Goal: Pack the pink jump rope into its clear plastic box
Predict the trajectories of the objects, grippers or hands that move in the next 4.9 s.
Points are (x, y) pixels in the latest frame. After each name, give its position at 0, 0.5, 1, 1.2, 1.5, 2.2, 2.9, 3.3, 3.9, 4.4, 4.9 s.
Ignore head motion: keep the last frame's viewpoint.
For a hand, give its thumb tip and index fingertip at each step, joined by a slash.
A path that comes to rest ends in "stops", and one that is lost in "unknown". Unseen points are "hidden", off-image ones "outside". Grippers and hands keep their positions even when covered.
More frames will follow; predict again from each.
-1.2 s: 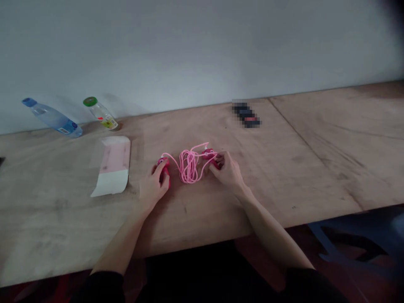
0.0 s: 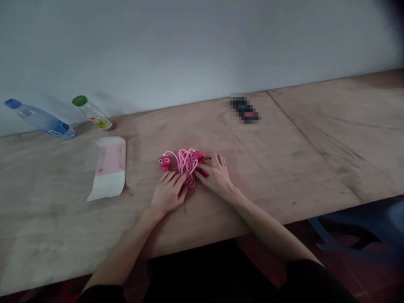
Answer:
pink jump rope: (186, 165) (182, 165) (181, 166) (182, 166) (182, 165) (180, 164) (179, 163) (179, 163) (176, 162) (177, 165) (179, 166)
left hand: (186, 184)/(190, 174) (184, 183)/(182, 174) (183, 181)/(174, 177) (185, 183)/(175, 169) (186, 181)/(176, 171) (189, 179)/(187, 174) (188, 180)/(188, 171) (185, 183)/(186, 170) (185, 187)/(186, 177) (167, 172)/(168, 173) (172, 170)/(172, 170)
right hand: (195, 169)/(194, 167) (197, 169)/(199, 168) (198, 166)/(201, 167) (200, 167)/(198, 165) (197, 165)/(195, 163) (190, 160)/(182, 154) (192, 164)/(188, 162) (186, 165)/(183, 164) (180, 166)/(176, 166) stops

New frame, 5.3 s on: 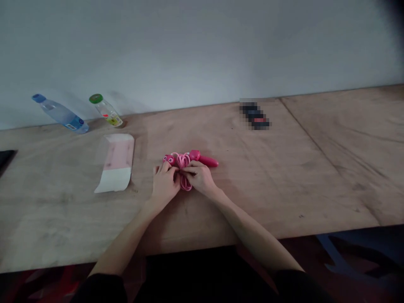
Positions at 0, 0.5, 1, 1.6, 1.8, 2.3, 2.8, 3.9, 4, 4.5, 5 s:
left hand: (177, 173)/(178, 173) (177, 172)/(179, 170) (185, 175)/(187, 167) (183, 176)/(186, 176) (185, 174)/(187, 176) (185, 172)/(187, 177) (186, 173)/(187, 178) (189, 174)/(190, 176) stops
right hand: (184, 170)/(178, 171) (186, 172)/(179, 173) (187, 168)/(182, 168) (188, 171)/(185, 171) (189, 170)/(185, 170) (192, 169)/(184, 172) (188, 170)/(190, 176) (188, 167)/(191, 175) (187, 167)/(192, 176) (192, 169)/(191, 174) (186, 169)/(191, 170)

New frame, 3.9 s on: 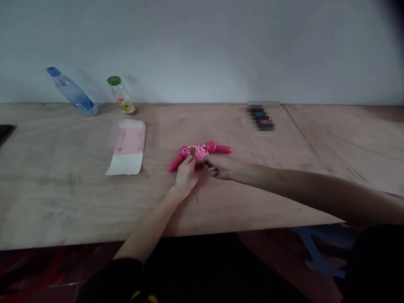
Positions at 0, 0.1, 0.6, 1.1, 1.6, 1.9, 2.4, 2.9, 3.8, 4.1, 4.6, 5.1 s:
left hand: (199, 165)/(200, 167) (199, 164)/(200, 166) (198, 164)/(198, 167) (199, 164)/(199, 166) (196, 164)/(197, 166) (195, 163)/(196, 167) (194, 163)/(192, 156) (192, 177)/(192, 165) (196, 175)/(194, 164) (196, 174)/(194, 162) (186, 162)/(185, 156) (181, 164)/(184, 157)
right hand: (198, 158)/(203, 165) (199, 158)/(203, 166) (204, 160)/(201, 166) (196, 160)/(202, 161) (202, 163)/(198, 165) (197, 161)/(200, 166) (214, 150)/(211, 141) (203, 154)/(206, 146) (201, 154)/(203, 148) (207, 152)/(204, 147) (213, 154)/(207, 149) (214, 153)/(213, 146)

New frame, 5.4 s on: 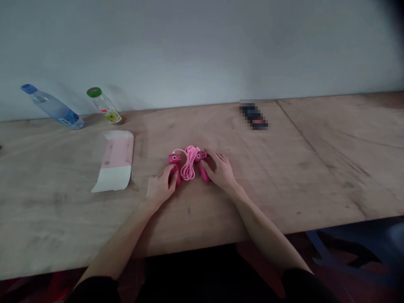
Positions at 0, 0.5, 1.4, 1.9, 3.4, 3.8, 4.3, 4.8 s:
pink jump rope: (189, 163) (189, 164) (189, 163) (187, 162) (196, 154) (197, 152) (190, 168) (189, 171)
clear plastic box with pink card: (116, 156) (116, 156) (116, 156) (116, 156) hidden (140, 149) (164, 159) (165, 162)
left hand: (174, 173)/(175, 165) (163, 168)/(161, 155) (174, 182)/(167, 156) (177, 177)/(175, 165) unknown
right hand: (203, 161)/(203, 150) (210, 160)/(212, 146) (204, 163)/(199, 160) (201, 167)/(192, 162) (194, 169)/(195, 155) (195, 171)/(196, 156) (196, 185)/(189, 171) (194, 187)/(186, 173)

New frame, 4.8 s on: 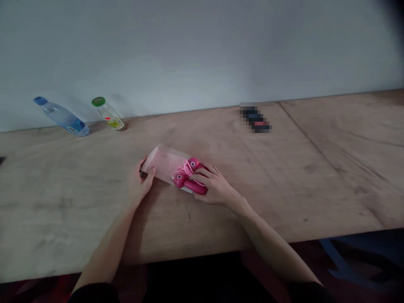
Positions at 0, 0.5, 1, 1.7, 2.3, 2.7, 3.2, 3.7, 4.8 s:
pink jump rope: (190, 175) (185, 176) (187, 165) (180, 166) (189, 183) (187, 184) (184, 173) (185, 169) hidden
clear plastic box with pink card: (166, 167) (176, 172) (179, 165) (182, 166) (191, 181) (187, 182) (184, 170) (185, 163) (187, 167)
left hand: (154, 166)/(149, 158) (163, 174)/(159, 163) (165, 175)/(155, 157) (168, 179)/(161, 161) (161, 174)/(166, 178) (173, 183)/(171, 166) (171, 175)/(159, 160) (168, 163)/(163, 152) (166, 168)/(167, 158)
right hand: (195, 192)/(186, 177) (189, 192)/(181, 177) (198, 174)/(213, 150) (192, 169)/(209, 150) (205, 165)/(206, 167) (195, 173)/(192, 169) (200, 177)/(206, 144) (204, 173)/(206, 146) (210, 159)/(202, 154)

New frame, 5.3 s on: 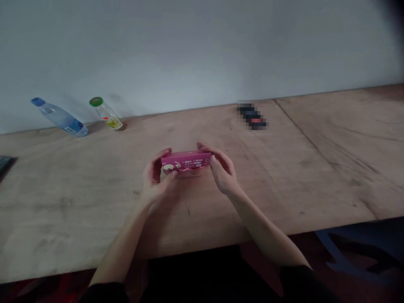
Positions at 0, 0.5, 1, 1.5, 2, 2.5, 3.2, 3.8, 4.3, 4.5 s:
left hand: (176, 172)/(166, 152) (183, 167)/(165, 145) (183, 174)/(162, 146) (175, 165)/(166, 148) (174, 166)/(167, 150) unknown
right hand: (211, 155)/(198, 150) (211, 153)/(198, 147) (205, 160)/(200, 154) (203, 156)/(198, 150) (204, 154)/(197, 152) (212, 152)/(196, 154) (207, 160)/(198, 157) (202, 165)/(197, 158) (202, 162)/(192, 159) (204, 162)/(195, 156)

